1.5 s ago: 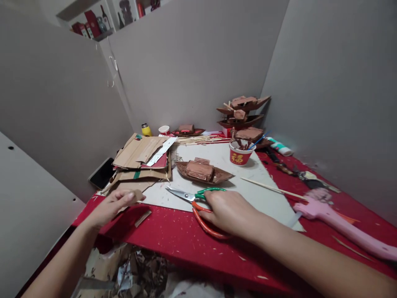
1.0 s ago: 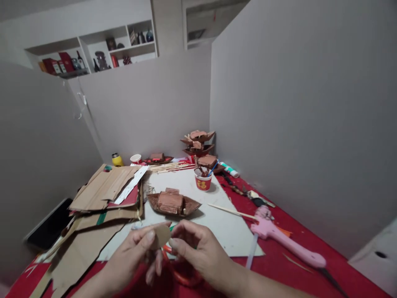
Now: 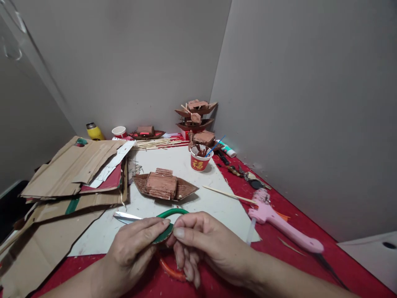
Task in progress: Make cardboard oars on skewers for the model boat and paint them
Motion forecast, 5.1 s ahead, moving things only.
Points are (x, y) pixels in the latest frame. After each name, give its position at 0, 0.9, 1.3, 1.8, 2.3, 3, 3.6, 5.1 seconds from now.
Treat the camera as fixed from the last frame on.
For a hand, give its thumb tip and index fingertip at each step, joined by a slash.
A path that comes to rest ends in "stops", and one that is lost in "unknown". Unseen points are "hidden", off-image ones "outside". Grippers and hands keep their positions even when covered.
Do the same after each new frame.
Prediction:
small oval cardboard oar blade: (164, 233) (165, 244) (164, 239) (166, 246) (165, 242) (166, 242) (166, 250) (165, 255)
left hand: (155, 240)/(172, 223) (166, 240)/(165, 252) (167, 234)/(166, 227) (166, 238)/(172, 227) (167, 245)/(182, 242) (165, 248)/(179, 235) (160, 254)/(173, 240) (158, 257)/(168, 256)
right hand: (172, 230)/(170, 246) (176, 240)/(177, 249) (170, 247)/(178, 249) (163, 243)/(172, 246) (169, 243)/(172, 253) (170, 248)/(177, 257) (170, 251)/(175, 269) (164, 261)/(181, 283)

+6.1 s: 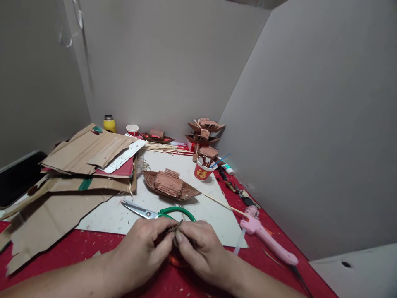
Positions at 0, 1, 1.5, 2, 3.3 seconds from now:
small oval cardboard oar blade: (176, 233) (175, 234) (167, 204) (172, 217) (168, 212)
blue paintbrush: (218, 160) (218, 160) (218, 160) (218, 160) (227, 163)
left hand: (170, 234)/(181, 237) (170, 238)/(173, 245) (167, 203)/(157, 204) (176, 216)/(169, 212) (172, 209)/(166, 210)
right hand: (177, 235)/(188, 252) (178, 239)/(191, 255) (200, 237)/(194, 244) (184, 219)/(183, 216) (225, 166)/(221, 172)

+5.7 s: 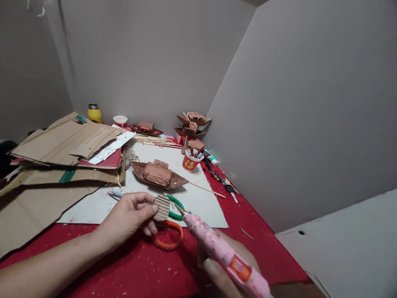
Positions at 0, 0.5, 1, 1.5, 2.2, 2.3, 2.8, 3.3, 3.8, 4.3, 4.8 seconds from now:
pink hot glue gun: (223, 252) (202, 242) (201, 242) (202, 241) (201, 247) (201, 248) (205, 245) (242, 210) (249, 219) (249, 226) (249, 226)
wooden skewer: (207, 190) (207, 190) (207, 190) (207, 190) (207, 190) (207, 190) (207, 190) (207, 190) (207, 190) (194, 183) (210, 173)
left hand: (165, 206)/(158, 208) (166, 211)/(158, 212) (166, 213)/(159, 213) (167, 216)/(160, 215) (166, 216)/(160, 216) (166, 216)/(160, 215) (167, 216)/(159, 215) (163, 210)/(158, 207) stops
right hand: (202, 260)/(191, 246) (186, 249)/(179, 238) (186, 249)/(179, 237) (184, 246)/(177, 229) (185, 253)/(177, 243) (184, 254)/(176, 242) (186, 251)/(176, 238) (229, 211)/(229, 212) (251, 219)/(249, 214) (200, 190)/(199, 183) (206, 179)/(209, 183)

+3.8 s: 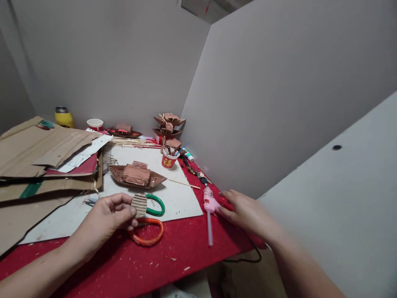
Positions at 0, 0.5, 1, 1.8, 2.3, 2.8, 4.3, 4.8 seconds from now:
small oval cardboard oar blade: (139, 205) (139, 207) (139, 205) (143, 215) (141, 215) (146, 221) (139, 230) (139, 231)
wooden skewer: (184, 184) (172, 181) (183, 169) (154, 189) (154, 187) (159, 193) (153, 193) (155, 195)
left hand: (142, 208)/(135, 205) (142, 209)/(137, 206) (141, 208)/(137, 205) (145, 220)/(143, 211) (144, 221)/(142, 213) (148, 229)/(145, 217) (150, 224)/(138, 223) (149, 224)/(141, 216)
right hand: (219, 205)/(219, 200) (178, 186)/(177, 181) (181, 175)/(184, 178) (156, 180)/(158, 180) (153, 181)/(158, 182) (156, 188)/(160, 188) (149, 195)/(151, 191) (142, 221)/(144, 219)

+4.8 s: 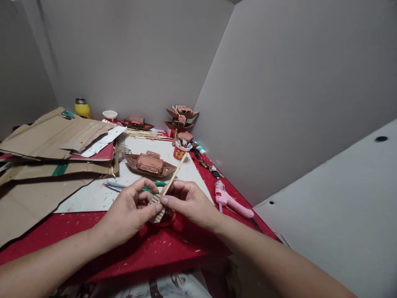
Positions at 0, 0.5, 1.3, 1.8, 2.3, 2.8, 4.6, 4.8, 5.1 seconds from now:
small oval cardboard oar blade: (156, 209) (149, 200) (160, 207) (158, 217) (160, 217) (162, 215) (152, 176) (155, 176) (157, 179)
wooden skewer: (173, 176) (167, 171) (187, 179) (174, 184) (177, 180) (177, 180) (123, 159) (124, 161) (128, 164)
left hand: (166, 203)/(158, 196) (157, 197)/(154, 186) (152, 189)/(154, 184) (168, 212)/(164, 217) (169, 210)/(164, 218) (162, 210)/(166, 201) (139, 166)/(135, 165) (142, 164)/(138, 167) (139, 164)/(141, 169)
right hand: (160, 200)/(160, 199) (163, 193)/(163, 191) (175, 179)/(181, 183) (169, 178)/(173, 187) stops

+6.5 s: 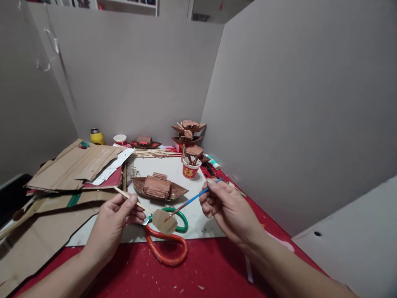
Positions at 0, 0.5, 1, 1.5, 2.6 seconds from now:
small oval cardboard oar blade: (164, 222) (163, 224) (165, 228) (163, 227) (160, 229)
right hand: (208, 180)/(205, 189) (203, 183)/(201, 192) (197, 188)/(195, 195) (202, 189)/(198, 194) (203, 193)/(198, 196)

